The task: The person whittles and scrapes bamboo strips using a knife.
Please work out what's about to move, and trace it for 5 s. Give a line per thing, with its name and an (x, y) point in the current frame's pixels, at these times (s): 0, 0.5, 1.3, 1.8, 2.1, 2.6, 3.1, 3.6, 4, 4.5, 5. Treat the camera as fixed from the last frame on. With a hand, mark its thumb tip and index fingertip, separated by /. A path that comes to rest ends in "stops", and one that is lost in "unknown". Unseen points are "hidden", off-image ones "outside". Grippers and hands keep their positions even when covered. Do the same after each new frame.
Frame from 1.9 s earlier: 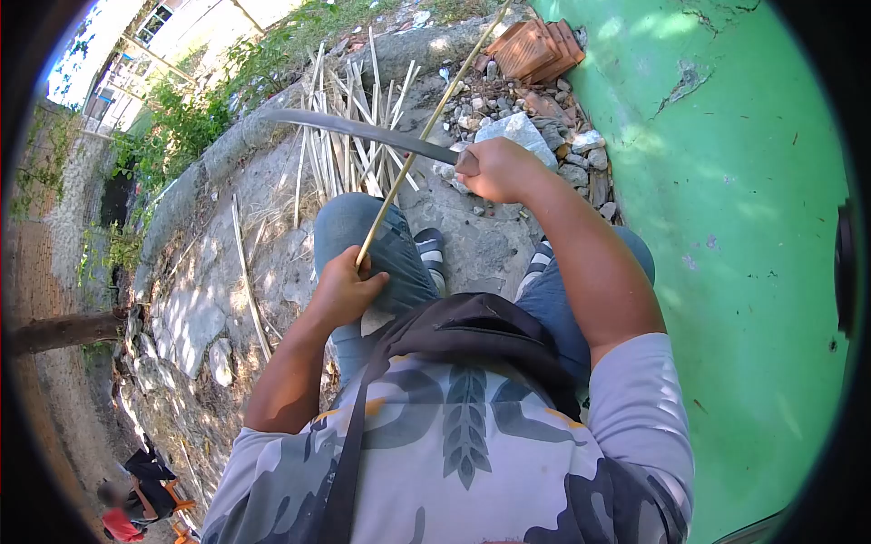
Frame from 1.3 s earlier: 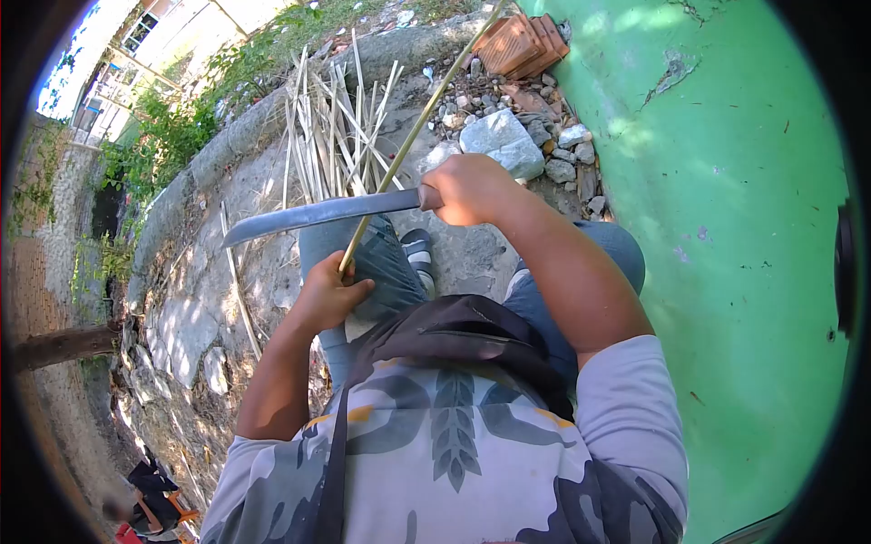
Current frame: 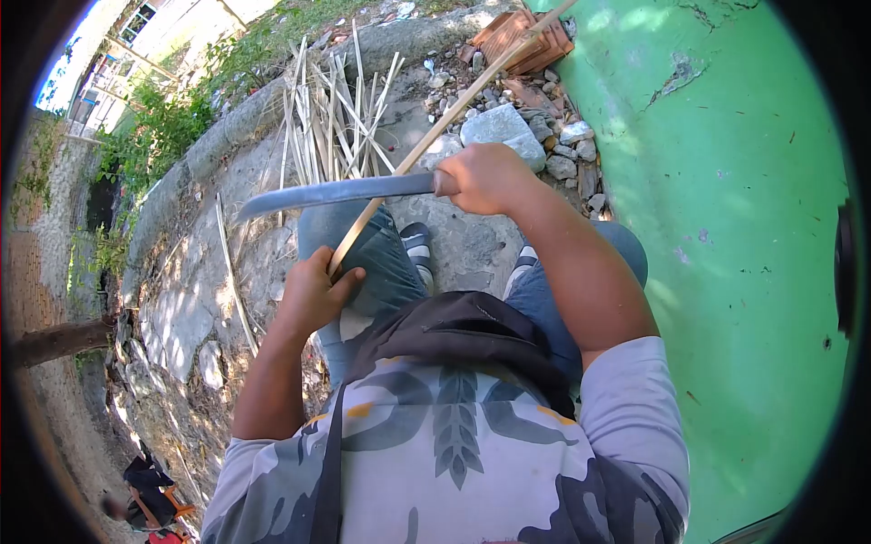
long knife with wooden handle: (362, 188) (348, 190) (344, 184) (360, 141) (344, 169) (345, 159) (359, 133) (349, 151) (352, 157) (378, 116) (400, 79)
long bamboo strip: (433, 133) (409, 138) (399, 142) (400, 140) (398, 139) (395, 139) (399, 136) (401, 139) (410, 130) (412, 127) (403, 120)
left hand: (357, 272)/(334, 277) (349, 256)/(333, 271) (348, 255)/(332, 271) (345, 257)/(330, 273) (344, 255)/(331, 272) stops
right hand: (457, 189)/(458, 181) (447, 192)/(450, 186) (444, 194)/(445, 188) (451, 175)/(454, 169) (443, 181)/(450, 175) (440, 173)/(447, 171) (447, 165)/(454, 163) (443, 182)/(445, 175) (450, 177)/(454, 167) (469, 157)/(473, 153) (478, 141)/(482, 137)

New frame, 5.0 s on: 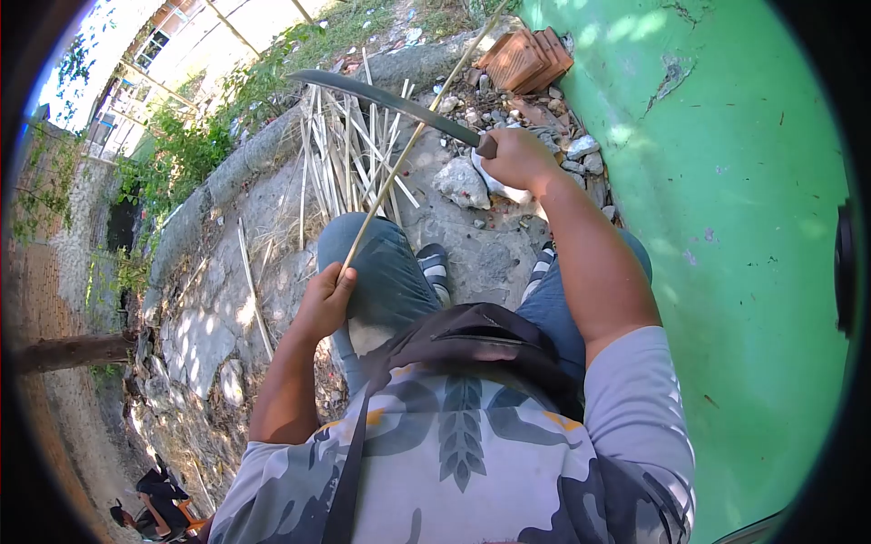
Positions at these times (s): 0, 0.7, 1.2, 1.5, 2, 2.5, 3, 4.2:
long knife with wooden handle: (406, 106) (398, 106) (360, 184) (355, 180) (351, 182) (349, 186) (352, 188) (351, 200)
long bamboo strip: (411, 144) (404, 143) (391, 134) (387, 143) (393, 153) (396, 150) (400, 154) (401, 157)
left hand: (355, 269)/(348, 288) (351, 282)/(347, 295) (374, 264)/(365, 261) (377, 264)/(364, 258) (379, 267)/(365, 259) (383, 271)/(368, 260) (386, 276)/(368, 266) (390, 271)/(370, 262)
right hand: (481, 160)/(485, 156) (478, 141)/(499, 130) (436, 201)/(451, 181) (428, 205)/(452, 185) (419, 207)/(444, 193) (420, 208)/(447, 194) (417, 214)/(445, 199) (445, 202)/(445, 194)

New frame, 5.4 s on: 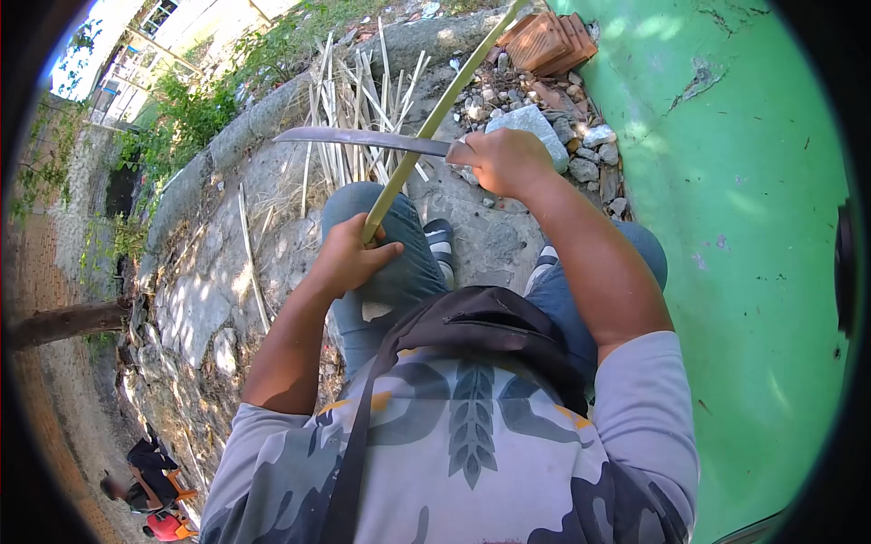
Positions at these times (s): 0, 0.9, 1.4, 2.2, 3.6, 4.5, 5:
long knife with wooden handle: (384, 140) (377, 152) (379, 144) (403, 107) (435, 96) (480, 49) (418, 133)
long bamboo strip: (431, 124) (426, 125) (426, 123) (424, 126) (446, 121) (444, 115) (452, 105)
right hand: (466, 163)/(476, 157) (475, 166)/(473, 158) (478, 176)/(481, 161) (495, 152)/(497, 142) (514, 149)/(510, 141) (530, 119)/(536, 111) (517, 146)/(519, 137)

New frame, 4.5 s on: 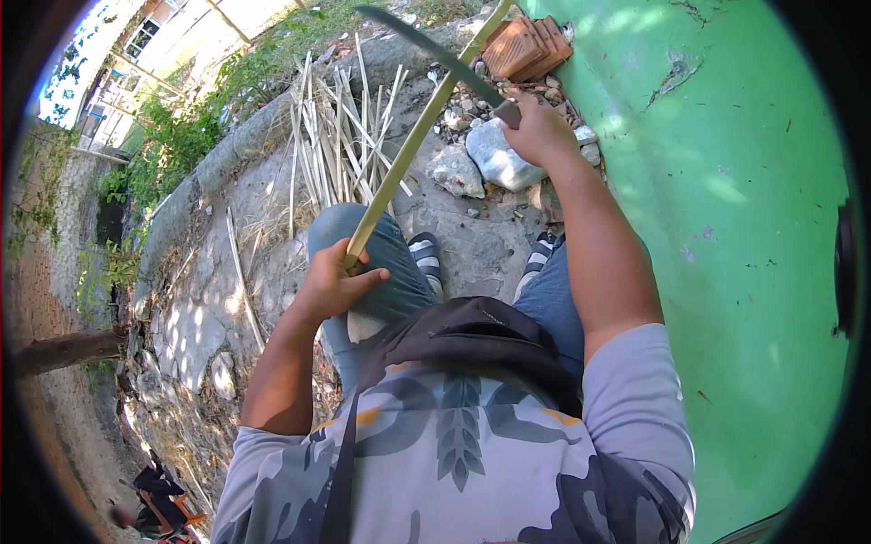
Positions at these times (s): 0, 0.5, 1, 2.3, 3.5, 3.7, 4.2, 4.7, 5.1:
long knife with wooden handle: (452, 63) (395, 152) (622, 20) (590, 34) (361, 139) (399, 112) (416, 98) (421, 106) (408, 125)
long bamboo strip: (419, 132) (427, 121) (389, 116) (458, 148) (413, 127) (422, 130) (435, 136) (438, 141) (436, 149)
left hand: (388, 274)/(363, 263) (381, 274)/(360, 263) (317, 314)/(316, 320) (345, 329)/(312, 294) (395, 255)/(374, 252) (396, 264)/(372, 256) (398, 268)/(375, 258) stops
right hand: (506, 129)/(512, 120) (494, 158)/(495, 148) (556, 83)/(561, 85) (535, 74)/(523, 64) (463, 177)/(463, 160) (481, 165)/(485, 153) (491, 157)/(491, 148) (502, 162)/(497, 153) (504, 169)/(496, 163)

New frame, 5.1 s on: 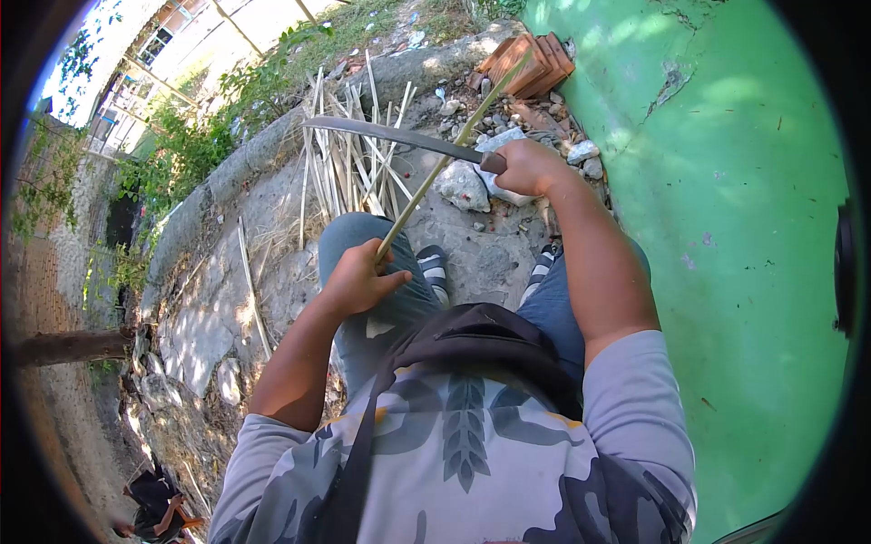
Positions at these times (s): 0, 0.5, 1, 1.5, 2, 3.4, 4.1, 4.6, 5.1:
long knife with wooden handle: (415, 139) (419, 140) (417, 139) (398, 139) (377, 161) (399, 138) (391, 149) (408, 122) (412, 122)
long bamboo strip: (441, 162) (442, 165) (417, 168) (402, 178) (391, 180) (401, 181) (403, 184) (406, 181) (408, 177)
left hand: (408, 278)/(384, 266) (408, 276)/(384, 264) (396, 255)/(384, 258) (399, 258)/(383, 254) (395, 255)/(379, 247) (403, 267)/(382, 254) stops
right hand: (506, 180)/(498, 175) (501, 180)/(494, 171) (471, 173)/(499, 162) (454, 174)/(481, 171) (445, 185)/(468, 177) (453, 169)/(477, 167) (453, 171)/(481, 170) (459, 159)/(489, 163) (463, 156)/(492, 161)

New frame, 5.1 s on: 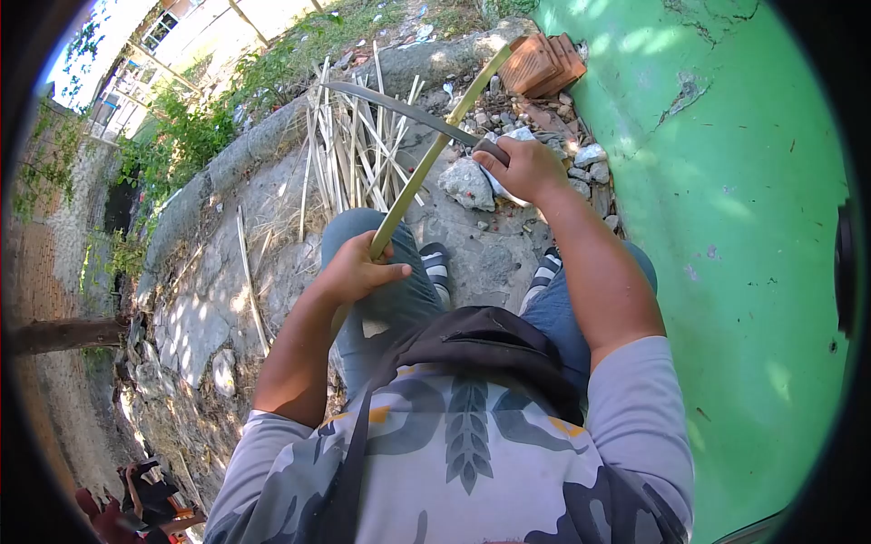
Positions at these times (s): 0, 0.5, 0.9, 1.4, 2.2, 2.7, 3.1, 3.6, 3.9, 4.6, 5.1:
long knife with wooden handle: (425, 118) (425, 113) (443, 102) (451, 99) (503, 33) (466, 39) (441, 39) (411, 80) (389, 137) (404, 142) (411, 128)
long bamboo strip: (418, 175) (417, 176) (419, 178) (422, 178) (418, 153) (422, 159) (418, 162) (397, 166) (373, 173) (407, 160) (404, 161)
left hand: (409, 270)/(388, 255) (409, 271)/(387, 256) (407, 272)/(385, 256) (411, 273)/(386, 259) (402, 272)/(384, 262) (384, 280)/(385, 269) (376, 283)/(376, 275) (364, 293)/(365, 283) (369, 274)/(358, 278) (386, 279)/(365, 289) (390, 279)/(366, 289)
right hand: (475, 157)/(505, 163) (479, 154)/(508, 158) (491, 146)/(517, 153) (497, 142)/(523, 154) (541, 98)/(529, 125) (518, 126)/(527, 119) (508, 135)/(517, 120) (499, 151)/(513, 141) (494, 168)/(501, 154) (500, 166)/(507, 155) (504, 169)/(509, 162)

